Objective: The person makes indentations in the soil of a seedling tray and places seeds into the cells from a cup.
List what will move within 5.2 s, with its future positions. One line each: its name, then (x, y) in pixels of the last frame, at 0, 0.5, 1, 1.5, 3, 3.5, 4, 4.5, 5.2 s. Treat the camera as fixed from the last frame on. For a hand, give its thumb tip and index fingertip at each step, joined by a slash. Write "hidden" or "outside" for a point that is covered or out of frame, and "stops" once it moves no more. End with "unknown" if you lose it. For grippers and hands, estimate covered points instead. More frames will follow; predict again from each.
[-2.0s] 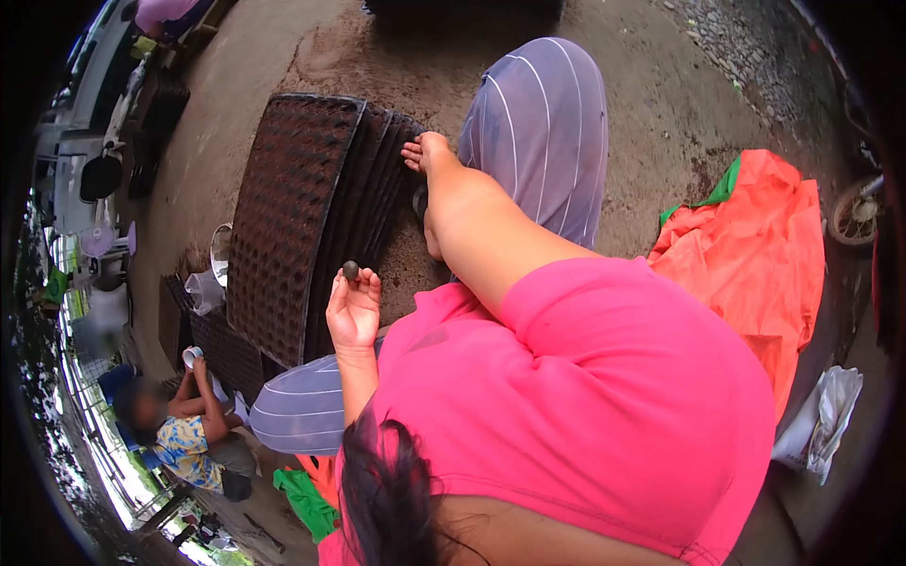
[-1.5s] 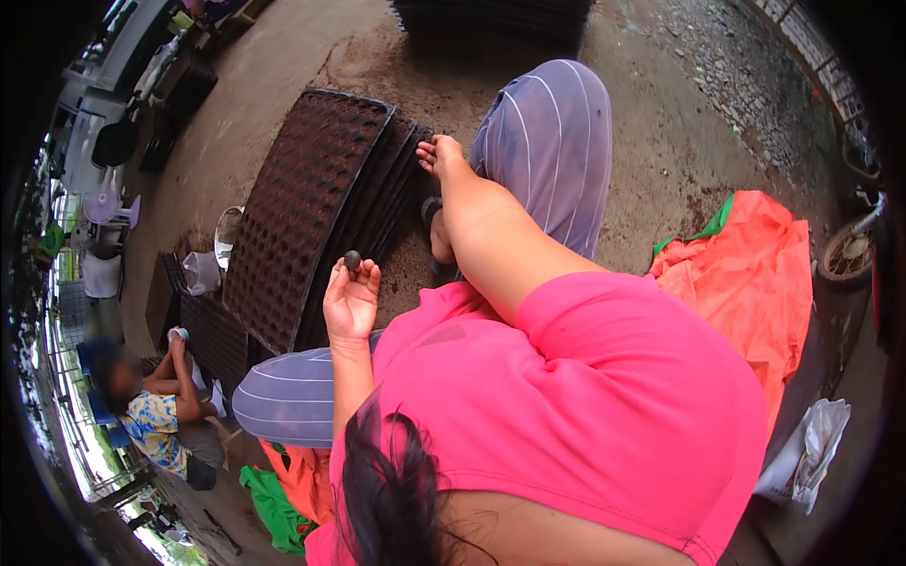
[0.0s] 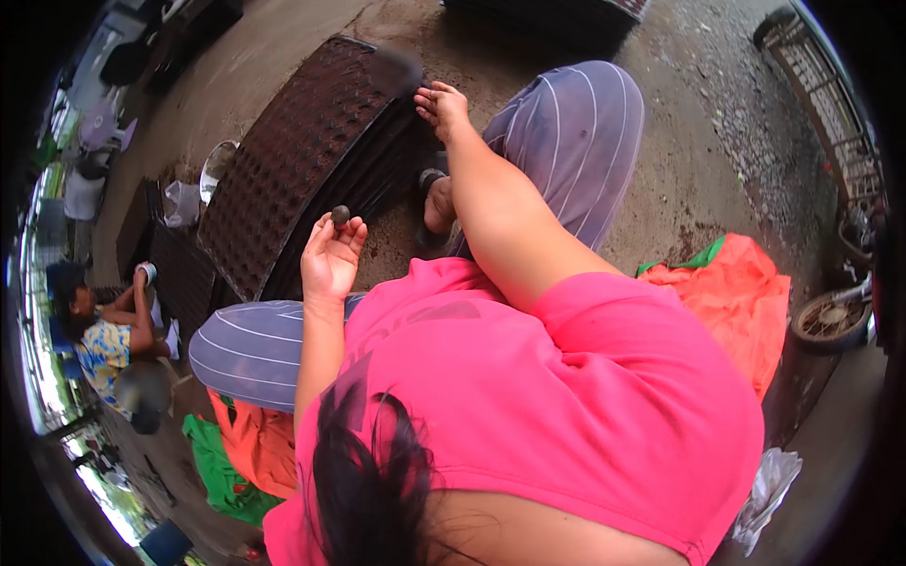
small dark rounded dibber: (340, 215) (361, 211) (368, 213) (347, 209) (248, 133) (259, 144) (273, 157) (283, 155) (298, 153)
left hand: (326, 222)/(332, 214) (348, 215)/(352, 210) (358, 215)/(361, 210) (334, 216)/(338, 209) (245, 137)/(246, 131) (256, 150)/(257, 146) (269, 162)/(271, 158) (288, 177)/(289, 173) (297, 160)/(299, 154)
right hand: (434, 88)/(429, 83) (441, 124)/(438, 115) (438, 137)/(432, 127) (449, 132)/(439, 132) (344, 38)/(337, 18) (337, 53)/(329, 36) (332, 51)/(325, 36) (335, 51)/(327, 36) (344, 49)/(340, 33)

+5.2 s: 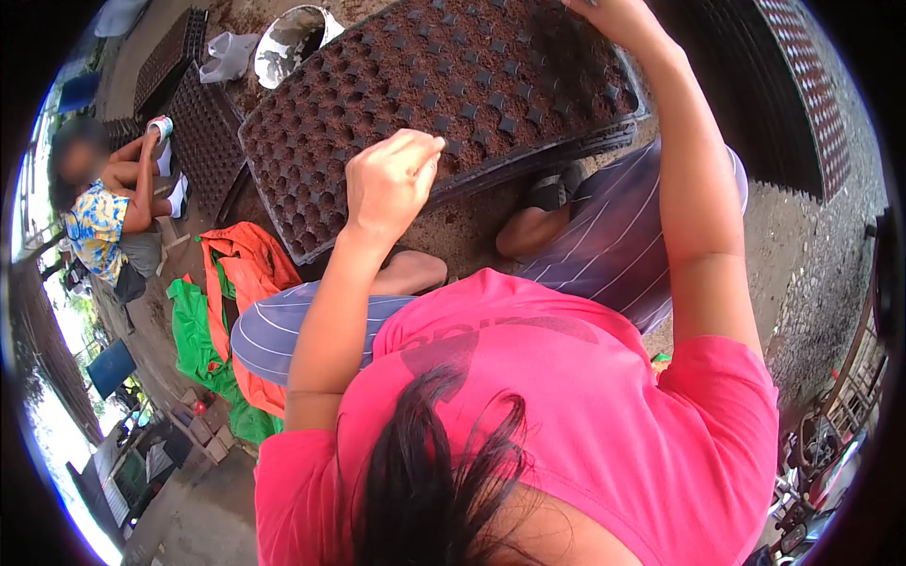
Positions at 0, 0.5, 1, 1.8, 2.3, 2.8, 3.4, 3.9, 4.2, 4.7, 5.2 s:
small dark rounded dibber: (442, 144) (419, 100) (401, 61) (386, 34) (404, 8) (424, 39) (445, 77) (471, 127) (472, 111) (474, 87) (476, 64)
left hand: (436, 156)/(442, 146) (413, 104)/(418, 96) (394, 64)/(397, 58) (378, 32)/(381, 26) (397, 8)/(397, 3) (417, 38)/(420, 34) (438, 80)/(443, 73) (462, 134)/(468, 125) (474, 155)/(481, 147) (489, 119)/(498, 113) (463, 68)/(472, 62)
right hand: (570, 2)/outside (575, 1)/outside (583, 1)/outside outside outside outside outside outside outside (591, 6)/outside (593, 1)/outside

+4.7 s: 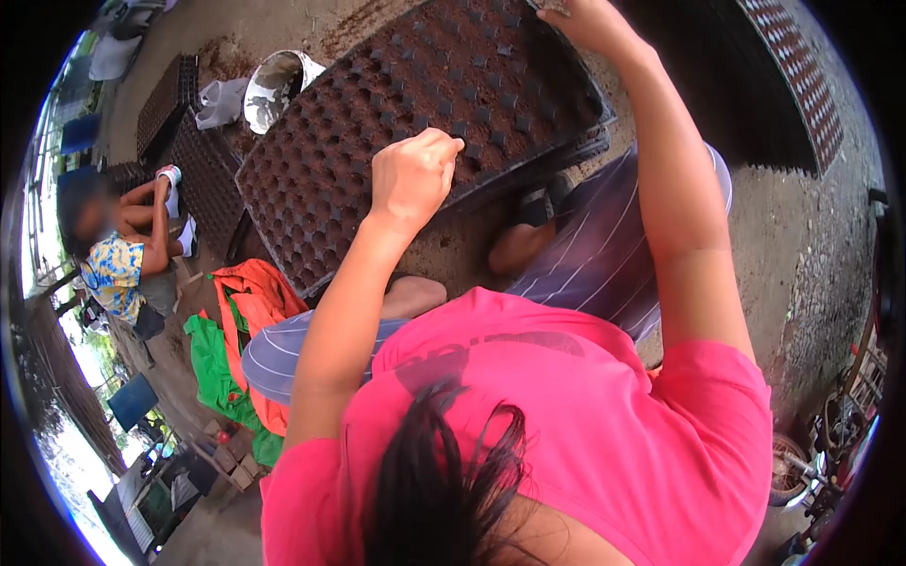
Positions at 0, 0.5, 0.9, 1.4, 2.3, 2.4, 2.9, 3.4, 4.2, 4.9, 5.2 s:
small dark rounded dibber: (433, 121) (433, 98) (402, 57) hidden hidden hidden (443, 62) hidden hidden hidden (523, 137)
left hand: (450, 151)/(457, 144) (421, 104)/(429, 97) (396, 60)/(400, 55) (373, 30)/(376, 26) (420, 55)/(425, 52) (423, 56)/(428, 50) (437, 71)/(439, 60) (462, 119)/(465, 113) (493, 175)/(492, 165) (493, 162)/(493, 160) (512, 146)/(519, 140)
right hand: (541, 16)/outside (541, 12)/outside (545, 12)/outside (543, 9)/outside (529, 9)/(544, 10) (532, 12)/(547, 11) (538, 19)/(552, 22) (540, 20)/(554, 20) (542, 23)/(555, 19) (540, 25)/(555, 22) (544, 31)/(554, 28)

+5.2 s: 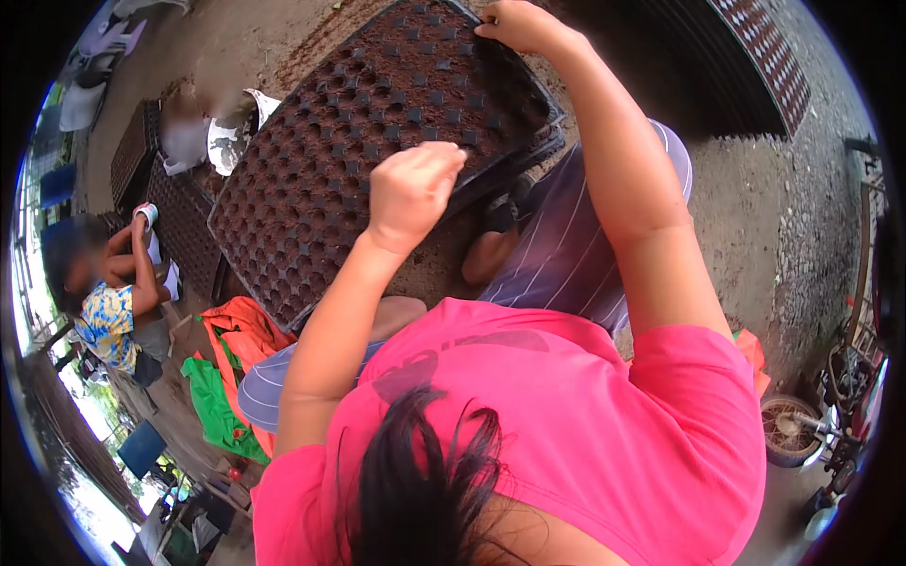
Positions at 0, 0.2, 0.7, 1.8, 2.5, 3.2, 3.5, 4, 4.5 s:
left hand: (455, 163)/(460, 156) (453, 149)/(457, 141) (432, 123)/(431, 124) (428, 125)/(429, 120) (429, 126)/(429, 119) (428, 124)/(428, 119) (429, 125)/(428, 117) (430, 128)/(430, 119) (417, 102)/(424, 91)

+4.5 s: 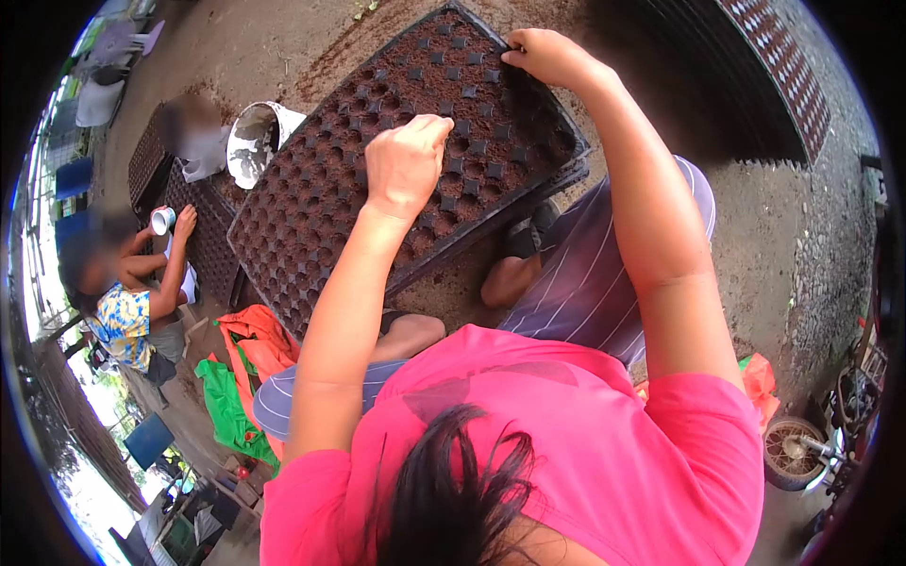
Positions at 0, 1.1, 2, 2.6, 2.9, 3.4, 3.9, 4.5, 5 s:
small dark rounded dibber: hidden (386, 57) (425, 74) (456, 89) hidden hidden hidden hidden hidden
left hand: (443, 133)/(451, 122) (380, 57)/(381, 51) (436, 78)/(434, 74) (453, 91)/(453, 84) (462, 113)/(468, 107) (498, 164)/(496, 159) (501, 169)/(500, 161) (514, 174)/(518, 168) (539, 177)/(536, 172)

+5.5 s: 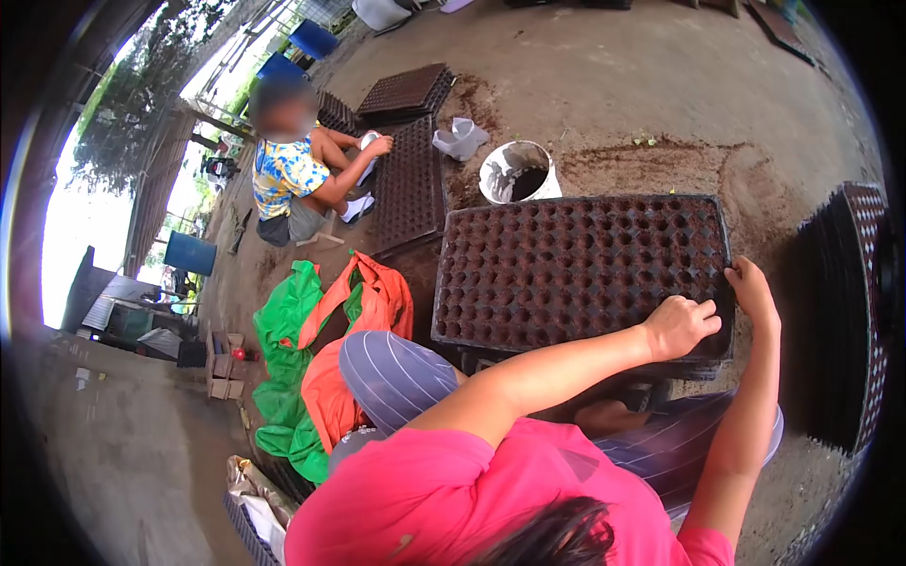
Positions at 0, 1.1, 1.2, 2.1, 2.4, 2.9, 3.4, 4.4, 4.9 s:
left hand: (705, 332)/(703, 330) (697, 354)/(698, 350) (696, 355)/(698, 350) (695, 355)/(696, 352) (697, 351)/(700, 350) (708, 307)/(713, 304) (713, 260)/(718, 257) (706, 194)/(707, 190) (723, 229)/(726, 223)

